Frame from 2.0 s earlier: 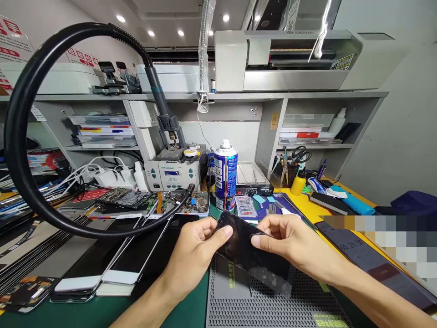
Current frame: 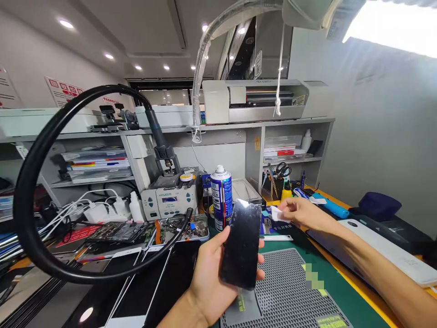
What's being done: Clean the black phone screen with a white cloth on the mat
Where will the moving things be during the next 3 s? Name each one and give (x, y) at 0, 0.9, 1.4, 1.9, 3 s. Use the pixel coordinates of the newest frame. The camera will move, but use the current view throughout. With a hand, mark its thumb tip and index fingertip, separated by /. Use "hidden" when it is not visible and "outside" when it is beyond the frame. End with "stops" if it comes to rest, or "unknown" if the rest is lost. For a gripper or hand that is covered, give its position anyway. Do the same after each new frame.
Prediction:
black phone screen: (242, 244) (234, 245) (237, 242) (241, 239) (235, 231)
small white cloth: (277, 213) (254, 239) (270, 250) (275, 239) (253, 216)
left hand: (231, 226)/(258, 234) (224, 228)/(249, 241) unknown
right hand: (275, 212)/(276, 214) (255, 236)/(257, 238) (267, 243)/(262, 241) (273, 233)/(269, 237) (259, 214)/(255, 218)

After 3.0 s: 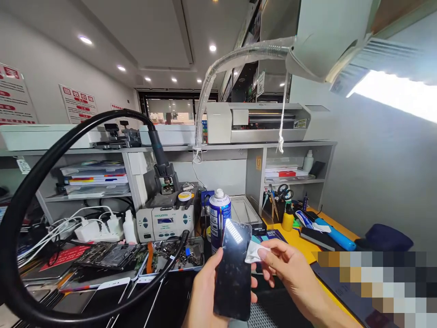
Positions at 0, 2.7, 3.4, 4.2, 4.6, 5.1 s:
small white cloth: (253, 252) (261, 260) (261, 259) (262, 264) (261, 263) (265, 264)
right hand: (260, 252)/(256, 253) (259, 258)/(253, 261) (262, 247)/(261, 267) (263, 263)/(262, 267) (267, 264)/(267, 264) (265, 259)/(264, 264)

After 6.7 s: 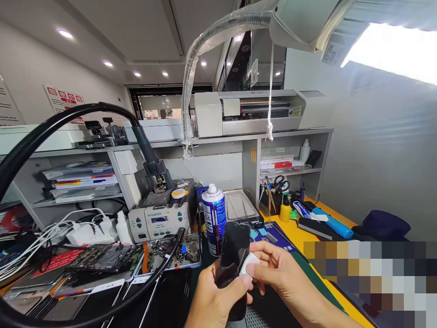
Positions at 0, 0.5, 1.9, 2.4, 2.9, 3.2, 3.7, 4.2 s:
black phone screen: (233, 263) (236, 263) (233, 274) (235, 277) (228, 266) (226, 263) (225, 265) (231, 273)
small white cloth: (249, 265) (253, 270) (252, 275) (257, 247) (247, 278) (245, 298) (241, 305) (232, 317)
left hand: (252, 273)/(248, 277) (256, 273)/(249, 273) (223, 247)/(253, 280) (225, 248)/(257, 276) (219, 243)/(240, 247) (213, 241)/(240, 250) (215, 243)/(238, 250) (225, 249)/(245, 258)
right hand: (246, 264)/(247, 253) (244, 273)/(252, 276) (250, 272)/(267, 274) (256, 241)/(265, 269) (244, 269)/(260, 303) (238, 294)/(261, 324) (235, 303)/(262, 319) (227, 318)/outside

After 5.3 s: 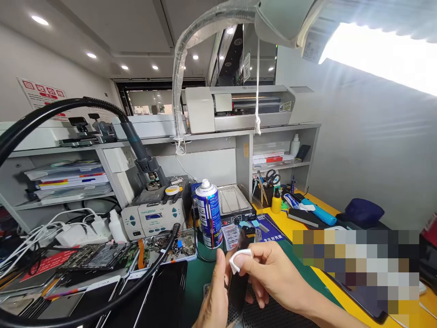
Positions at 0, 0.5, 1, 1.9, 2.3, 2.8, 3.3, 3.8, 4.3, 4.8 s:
black phone screen: (238, 281) (246, 271) (239, 272) (233, 270) (227, 265) (220, 258) (219, 256) (220, 260) (225, 268) (226, 263)
small white cloth: (238, 260) (251, 237) (252, 233) (250, 236) (244, 253) (240, 281) (238, 293) (230, 299) (223, 307) (222, 313)
left hand: (224, 249)/(252, 249) (235, 281)/(237, 261) (228, 252)/(248, 267) (217, 237)/(248, 258) (215, 238)/(240, 257) (208, 234)/(234, 245) (206, 233)/(231, 238) (212, 235)/(236, 245) (218, 240)/(232, 248) (217, 239)/(241, 251)
right hand: (232, 255)/(242, 277) (250, 229)/(250, 255) (251, 225)/(253, 250) (249, 228)/(256, 256) (240, 245)/(253, 276) (232, 278)/(256, 305) (230, 292)/(254, 312) (223, 300)/(249, 316) (218, 303)/(248, 326) (216, 318)/outside

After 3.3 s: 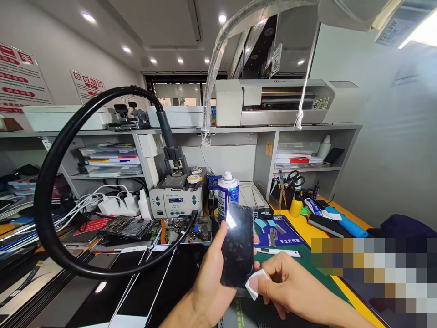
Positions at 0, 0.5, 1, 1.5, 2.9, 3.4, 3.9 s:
black phone screen: (238, 245) (239, 249) (243, 257) (245, 253) (248, 249) (242, 251) (239, 247)
small white cloth: (255, 283) (246, 287) (240, 292) (239, 297) (242, 278) (239, 288) (244, 284)
left hand: (227, 222)/(251, 231) (233, 224)/(255, 238) (239, 231)/(251, 241) (237, 229)/(261, 245) (240, 232)/(263, 248) (236, 228)/(253, 240) (232, 224)/(255, 233)
right hand: (247, 280)/(269, 304) (240, 286)/(264, 307) (235, 288)/(263, 315) (234, 299)/(257, 317) (235, 274)/(256, 303) (232, 286)/(261, 313) (240, 282)/(270, 306)

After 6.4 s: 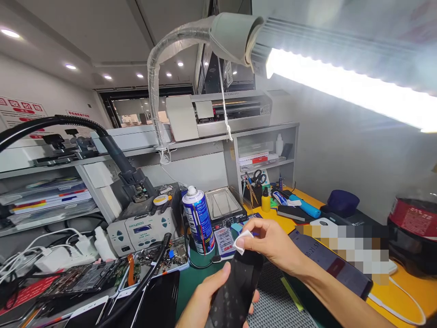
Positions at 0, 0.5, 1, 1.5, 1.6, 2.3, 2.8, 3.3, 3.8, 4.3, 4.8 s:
black phone screen: (236, 291) (235, 293) (234, 305) (229, 298) (229, 298) (215, 289) (214, 282) (212, 273) (211, 271) (208, 274) hidden
small white cloth: (242, 241) (237, 251) (233, 264) (234, 255) (232, 255) (217, 248) (204, 277) (196, 314) (203, 317) (198, 311) (202, 317)
left hand: (229, 261)/(254, 285) (226, 263)/(253, 283) (231, 268)/(251, 286) (226, 258)/(247, 276) (224, 256)/(245, 276) (211, 249)/(227, 262) (210, 252)/(222, 269) (208, 251)/(217, 277) (207, 247)/(216, 271) (206, 248)/(214, 275) unknown
right hand: (237, 241)/(244, 241) (233, 250)/(244, 248) (230, 265)/(240, 267) (233, 254)/(234, 256) (232, 256)/(231, 260) (218, 253)/(213, 252) (215, 281)/(200, 284) (213, 314)/(194, 323) (219, 317)/outside (215, 306)/(194, 321) (217, 308)/(199, 327)

